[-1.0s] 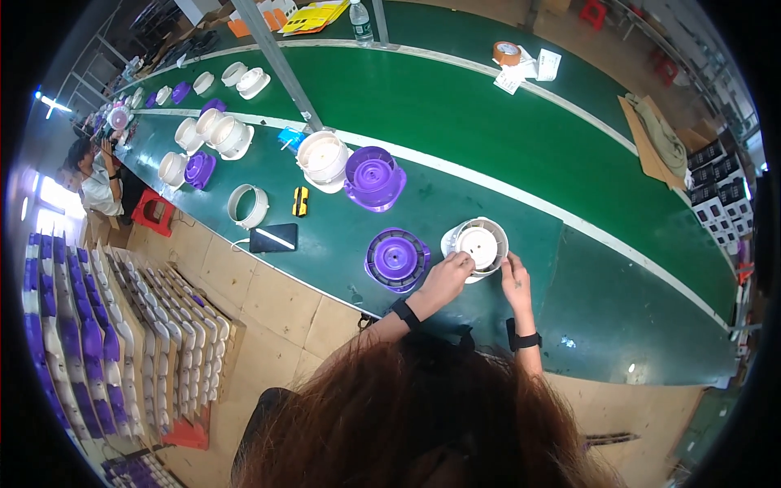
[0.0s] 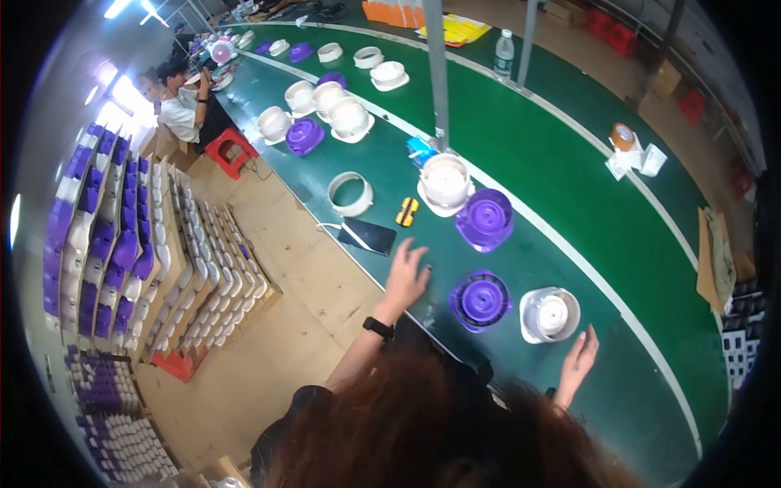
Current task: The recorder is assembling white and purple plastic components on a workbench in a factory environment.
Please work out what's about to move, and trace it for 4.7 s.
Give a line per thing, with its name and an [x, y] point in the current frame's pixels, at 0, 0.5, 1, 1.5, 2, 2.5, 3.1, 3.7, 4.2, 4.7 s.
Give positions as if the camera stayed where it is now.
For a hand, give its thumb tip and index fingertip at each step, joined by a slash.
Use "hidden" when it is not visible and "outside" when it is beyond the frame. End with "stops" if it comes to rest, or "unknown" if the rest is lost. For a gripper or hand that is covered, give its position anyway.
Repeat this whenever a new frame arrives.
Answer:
white round plastic housing: [550, 315] [550, 315] [550, 315] [550, 315] [550, 315] [547, 317] [539, 338] [507, 420] outside outside
purple round plastic housing: [484, 218] [484, 218] [484, 218] [484, 218] [484, 218] [494, 223] [502, 228] [520, 312] [583, 459] outside
left hand: [426, 272]/[424, 250] [340, 210]/[331, 201] [340, 190]/[332, 176] [457, 235]/[463, 231] [465, 227]/[465, 234] [462, 222]/[462, 221] [472, 229]/[471, 229] [480, 291]/[488, 292] [574, 436]/[574, 438] [611, 478]/[608, 481]
right hand: [583, 335]/[588, 328] [497, 324]/[502, 326] [475, 303]/[481, 300] [517, 345]/[520, 342] [570, 356]/[573, 352] [564, 302]/[559, 302] [559, 333]/[559, 334] [501, 436]/[507, 434] outside outside

